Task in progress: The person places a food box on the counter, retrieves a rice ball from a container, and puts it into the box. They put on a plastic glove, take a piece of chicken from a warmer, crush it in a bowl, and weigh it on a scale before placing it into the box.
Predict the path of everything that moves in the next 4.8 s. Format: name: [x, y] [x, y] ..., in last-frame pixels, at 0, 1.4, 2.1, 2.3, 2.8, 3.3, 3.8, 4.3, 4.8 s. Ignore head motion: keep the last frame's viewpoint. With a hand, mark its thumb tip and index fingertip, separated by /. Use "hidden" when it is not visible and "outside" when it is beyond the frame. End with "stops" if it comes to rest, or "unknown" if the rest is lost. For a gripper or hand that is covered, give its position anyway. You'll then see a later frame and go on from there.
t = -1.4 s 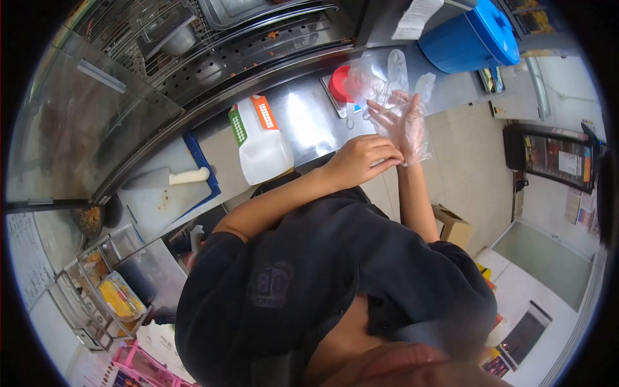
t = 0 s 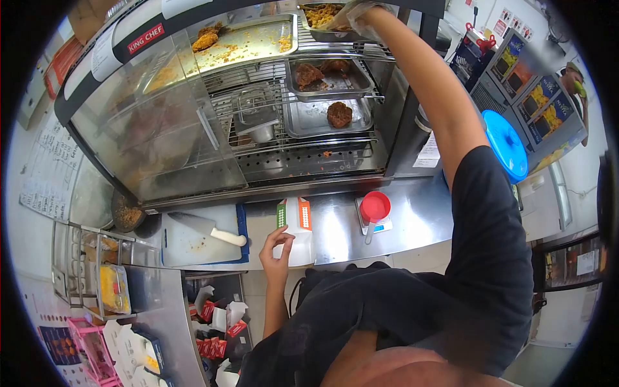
handful of fried chicken bites: [327, 16] [338, 17] [350, 16] [362, 52] [384, 178] [374, 202] [374, 209] stops
left hand: [291, 239]/[285, 228] [290, 236]/[290, 226] [291, 234]/[292, 226] [295, 234]/[296, 225] [324, 227]/[327, 220] [351, 234]/[352, 227] [341, 238]/[341, 231] [316, 239]/[317, 231] [289, 248]/[290, 241]
right hand: [329, 21]/[341, 14] [337, 18]/[344, 11] [347, 18]/[350, 10] [346, 18]/[349, 9] [387, 172]/[379, 164] [374, 203]/[370, 198] [401, 179]/[393, 172] [357, 16]/[358, 12] [324, 25]/[332, 25]

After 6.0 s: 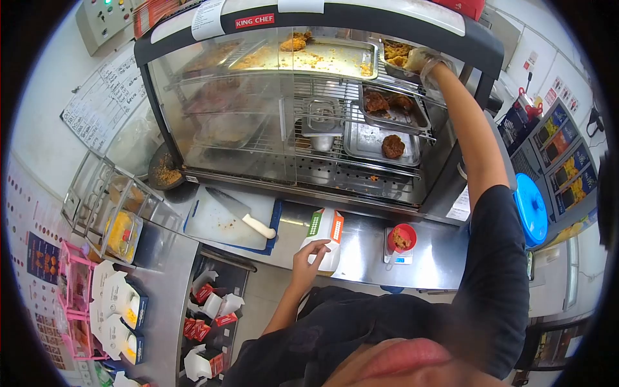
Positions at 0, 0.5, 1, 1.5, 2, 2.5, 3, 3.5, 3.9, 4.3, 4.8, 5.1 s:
sliding glass warmer door: [237, 116] [237, 116] [237, 116] [237, 116] [237, 116] [237, 116] [237, 116] [237, 116] [237, 116] [237, 116] [240, 115] [249, 112]
handful of fried chicken bites: [404, 58] [411, 60] [424, 62] [424, 151] [411, 227] [409, 233] stops
left hand: [325, 249]/[327, 241] [327, 250]/[330, 244] [340, 246]/[343, 240] unknown

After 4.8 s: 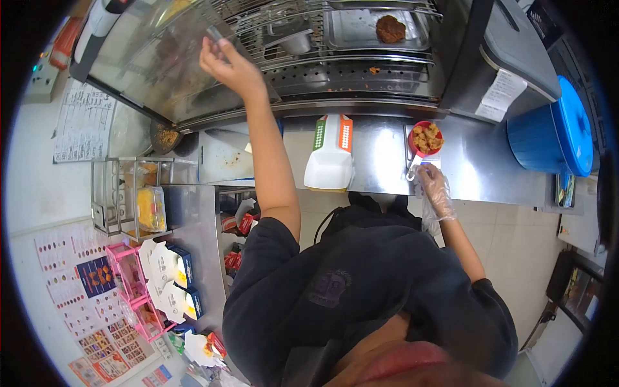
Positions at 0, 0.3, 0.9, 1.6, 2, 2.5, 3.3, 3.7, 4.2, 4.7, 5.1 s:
white paper food box with green and orange flaps: [330, 153] [330, 153] [330, 153] [330, 153] [330, 153] [333, 162] [288, 178] [210, 223] [212, 323] [199, 326] [199, 326]
red measuring cup: [426, 139] [426, 139] [426, 139] [426, 139] [425, 138] [348, 153] [289, 156] [187, 166] [175, 214] [187, 206] [376, 161]
sliding glass warmer door: [184, 63] [192, 54] [337, 32] [377, 66] [361, 59] stops
handful of fried chicken bites: [425, 142] [425, 142] [425, 142] [425, 142] [427, 141] [338, 160] [290, 184] [219, 234] [216, 324] [209, 325] [209, 325]
handful of fried chicken bites: [427, 135] [427, 135] [427, 135] [427, 135] [429, 136] [337, 154] [293, 179] [223, 228] [220, 319] [208, 324] [208, 324]
left hand: [224, 41]/[208, 38] [216, 40]/[219, 31] [424, 19]/[415, 2] [462, 45]/[448, 22] [308, 172]/[304, 180] [308, 167]/[313, 157] [259, 191]/[272, 179] [207, 255]/[213, 241] [221, 337]/[223, 332] [198, 313]/[196, 314] [197, 232]/[195, 222]
right hand: [419, 168]/[419, 169] [422, 171]/[419, 171] [431, 166]/[426, 169] [421, 170]/[411, 173] [414, 167]/[406, 162] [358, 191]/[354, 188] [297, 186]/[291, 187] [196, 189]/[198, 190] [179, 238]/[181, 235] [183, 239]/[187, 231] [341, 190]/[344, 185]

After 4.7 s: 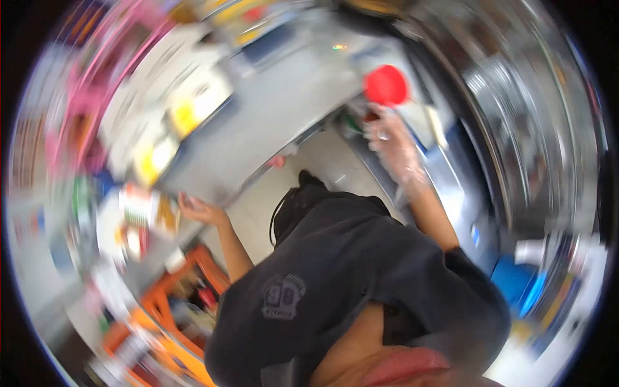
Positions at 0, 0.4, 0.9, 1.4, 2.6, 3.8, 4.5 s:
red measuring cup: [386, 86] [482, 216] [488, 226] stops
left hand: [192, 196]/[181, 194] [388, 126]/[387, 112] [467, 232]/[474, 230] [470, 235]/[476, 231] [454, 77]/[452, 64] [401, 7]/outside outside
right hand: [391, 119]/[376, 108] [475, 217]/[474, 214] [484, 248]/[479, 241] [469, 278]/[464, 262] [505, 115]/[478, 87] [454, 54]/[427, 46] outside

